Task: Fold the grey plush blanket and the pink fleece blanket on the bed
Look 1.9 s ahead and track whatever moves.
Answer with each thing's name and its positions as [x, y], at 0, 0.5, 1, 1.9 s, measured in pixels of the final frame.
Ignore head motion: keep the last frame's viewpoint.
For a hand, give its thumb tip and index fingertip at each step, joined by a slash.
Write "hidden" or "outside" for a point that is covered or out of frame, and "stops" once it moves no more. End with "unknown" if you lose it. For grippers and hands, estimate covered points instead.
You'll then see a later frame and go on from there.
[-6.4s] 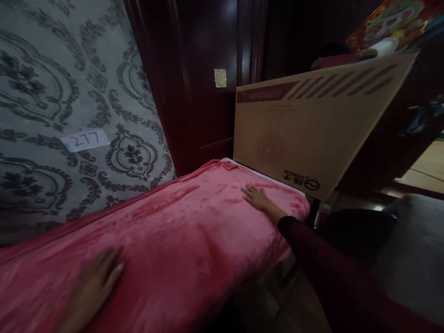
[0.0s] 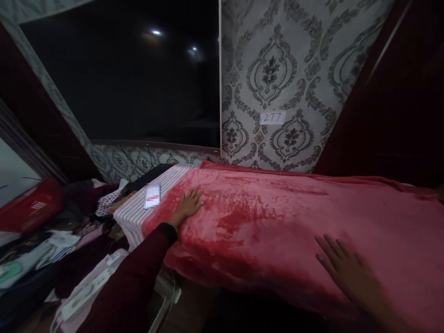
pink fleece blanket: [298, 227] [302, 223] [296, 220] [266, 211]
left hand: [202, 202]/[201, 192] [198, 185]/[196, 180] [199, 175]/[193, 173] [243, 229]/[249, 216]

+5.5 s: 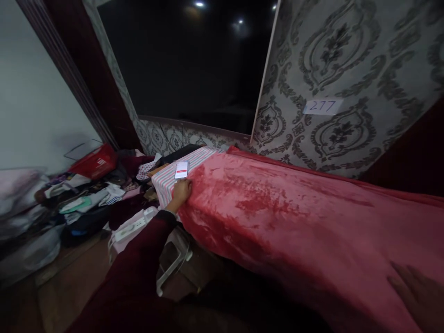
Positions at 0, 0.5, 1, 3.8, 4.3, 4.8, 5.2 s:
pink fleece blanket: [312, 222] [312, 226] [313, 231] [336, 240] [326, 237] [330, 235] [325, 236]
left hand: [190, 185]/[192, 183] [182, 186]/[180, 181] [184, 189]/[183, 184] unknown

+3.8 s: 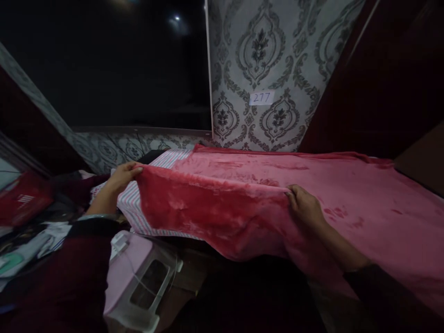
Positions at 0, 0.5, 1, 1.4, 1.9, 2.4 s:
pink fleece blanket: [291, 203] [284, 203] [287, 201] [283, 202] [289, 200] [282, 200]
right hand: [287, 192]/[285, 194] [292, 186]/[292, 186] [296, 180]/[297, 179] [295, 185]/[293, 185] [291, 182]/[289, 185] [285, 181]/[288, 186]

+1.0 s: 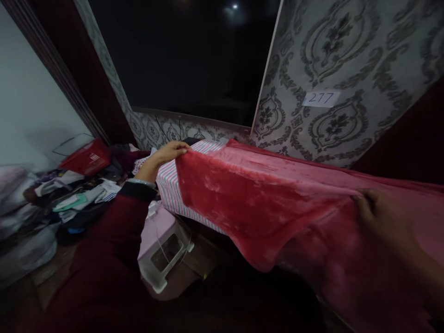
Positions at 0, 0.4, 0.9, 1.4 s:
right hand: [350, 197]/[350, 197] [347, 202]/[342, 202] [340, 198]/[337, 201] [331, 195]/[334, 201]

